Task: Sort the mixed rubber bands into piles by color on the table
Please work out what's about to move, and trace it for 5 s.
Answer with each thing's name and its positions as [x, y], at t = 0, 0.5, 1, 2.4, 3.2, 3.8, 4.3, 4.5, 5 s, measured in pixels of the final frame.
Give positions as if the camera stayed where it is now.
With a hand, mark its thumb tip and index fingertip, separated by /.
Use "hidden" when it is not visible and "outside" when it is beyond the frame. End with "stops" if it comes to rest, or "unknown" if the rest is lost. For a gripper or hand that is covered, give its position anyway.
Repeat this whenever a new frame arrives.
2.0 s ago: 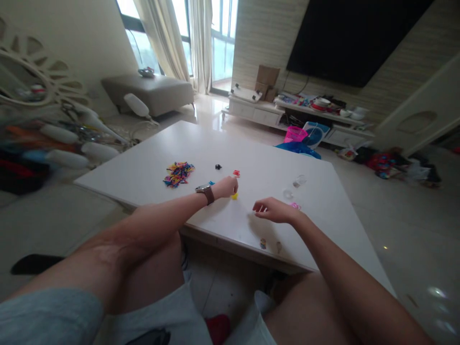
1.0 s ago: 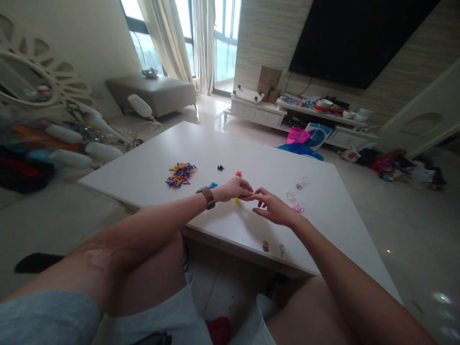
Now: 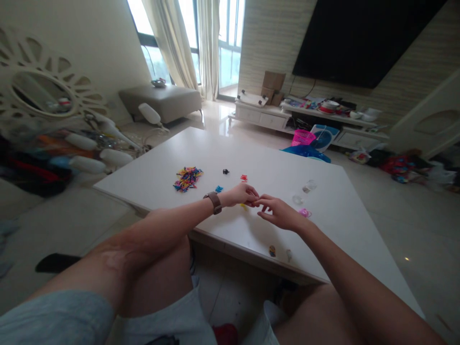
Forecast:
left hand: [263, 200]/[259, 200] [256, 195]/[259, 195] [261, 199]/[260, 199] [216, 201]/[222, 199] [184, 178]/[183, 176] [188, 180]/[188, 177] [187, 180]/[187, 174] [187, 178]/[186, 176] [188, 181]/[189, 178]
right hand: [260, 214]/[252, 209] [264, 206]/[258, 202] [264, 205]/[258, 201] [264, 214]/[260, 213] [260, 218]/[257, 218] stops

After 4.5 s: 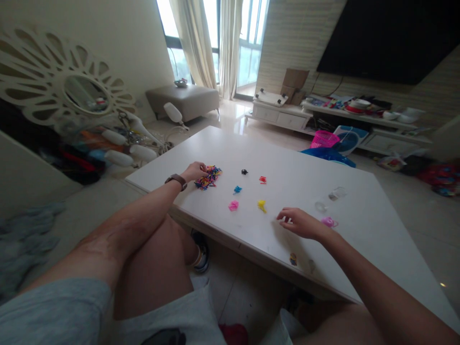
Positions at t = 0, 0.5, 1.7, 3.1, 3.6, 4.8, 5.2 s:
black rubber band: hidden hidden hidden [273, 200] [278, 199] [280, 201] [283, 200]
left hand: [208, 176]/[206, 174] [208, 179]/[209, 176] [212, 173]/[212, 168] [272, 202]/[272, 195] [276, 201]/[275, 195] [275, 204]/[275, 197] [276, 204]/[275, 201]
right hand: [281, 223]/[278, 224] [280, 224]/[278, 225] [281, 224]/[279, 226] [276, 207]/[270, 203] [282, 202]/[277, 201] [280, 204]/[284, 201] [283, 202]/[286, 201]

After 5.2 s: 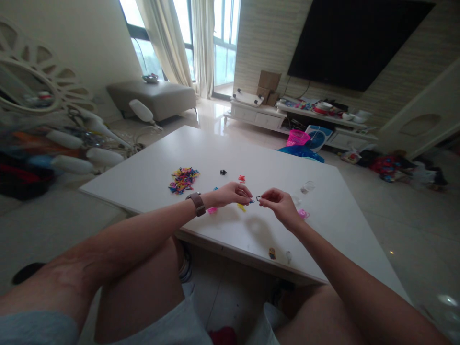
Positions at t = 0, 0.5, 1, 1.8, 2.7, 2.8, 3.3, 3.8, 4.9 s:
black rubber band: [258, 198] [256, 199] [219, 174] hidden [217, 174] stops
blue rubber band: [252, 201] [254, 200] [251, 195] [246, 187] [252, 196] [253, 197] [230, 182] [214, 189] [216, 197]
left hand: [253, 203]/[252, 199] [255, 201]/[254, 199] [224, 176]/[220, 173] [249, 184]/[246, 183] [253, 199]/[256, 197] [254, 199]/[258, 198] [232, 183]/[232, 183] [214, 189]/[218, 186] [216, 179]/[218, 177]

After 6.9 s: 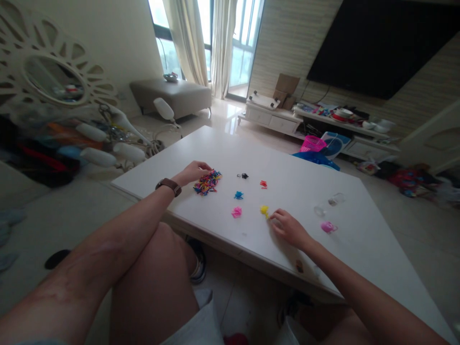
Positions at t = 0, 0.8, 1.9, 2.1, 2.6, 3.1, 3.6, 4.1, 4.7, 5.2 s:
blue rubber band: hidden hidden hidden hidden hidden [230, 182] [230, 185] [235, 188] [231, 193] [232, 193]
left hand: [213, 174]/[212, 173] [215, 173]/[216, 174] [209, 184]/[207, 182] [208, 180]/[206, 182] [211, 175]/[208, 174] [231, 182]/[228, 182] [231, 188]/[229, 187] [234, 189]/[231, 189] [231, 194]/[229, 193] [233, 194]/[230, 193]
right hand: [274, 224]/[269, 221] [268, 194]/[269, 185] [237, 183]/[234, 177] [237, 186]/[233, 181] [238, 188]/[234, 184] [232, 186]/[230, 183] [232, 188]/[230, 183] [237, 187]/[238, 182] [240, 200]/[240, 197] [240, 205]/[237, 203]

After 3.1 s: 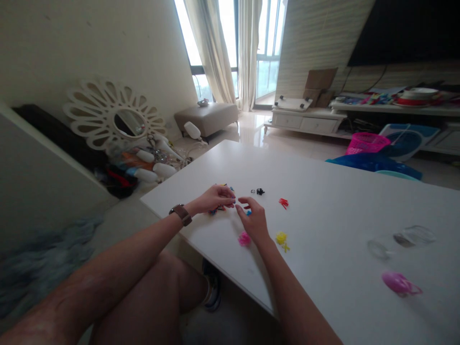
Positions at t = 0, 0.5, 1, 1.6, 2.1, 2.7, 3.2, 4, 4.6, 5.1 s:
blue rubber band: [236, 201] [237, 205] [240, 209] [237, 214] [239, 214] [250, 210] [251, 213] hidden hidden hidden
red rubber band: hidden hidden hidden hidden hidden hidden hidden [270, 201] [290, 203] hidden
left hand: [236, 202]/[235, 201] [236, 209]/[236, 206] [238, 210]/[237, 210] [236, 217]/[235, 214] [238, 216]/[238, 214] [238, 211]/[239, 208] [240, 208]/[241, 208] [247, 208]/[245, 207] [246, 211]/[244, 211] [248, 209]/[248, 209]
right hand: [238, 206]/[236, 202] [238, 208]/[237, 203] [243, 208]/[245, 201] [247, 224]/[246, 221] [248, 230]/[244, 228] [253, 211]/[251, 212] [252, 213]/[250, 209] [273, 205]/[271, 206] [291, 201]/[291, 205] [256, 211]/[259, 213]

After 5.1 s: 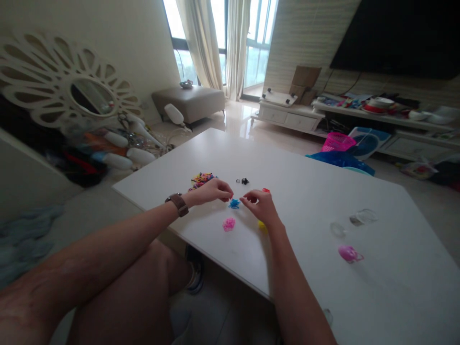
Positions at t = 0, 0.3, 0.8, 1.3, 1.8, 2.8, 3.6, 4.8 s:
red rubber band: [233, 196] [234, 198] [237, 197] [269, 193] hidden hidden hidden hidden
blue rubber band: hidden hidden hidden hidden hidden [199, 206] [199, 206] [234, 203]
left hand: [234, 197]/[234, 197] [234, 198]/[234, 199] [235, 197]/[235, 199] [213, 180]/[213, 180] [201, 194]/[202, 192] [203, 192]/[206, 190] [209, 191]/[208, 192] [236, 206]/[235, 203]
right hand: [241, 198]/[243, 201] [234, 203]/[234, 205] [241, 198]/[239, 200] [270, 194]/[271, 195] [272, 192]/[275, 187] [271, 193]/[283, 175] [270, 191]/[277, 175] [268, 213]/[267, 209]

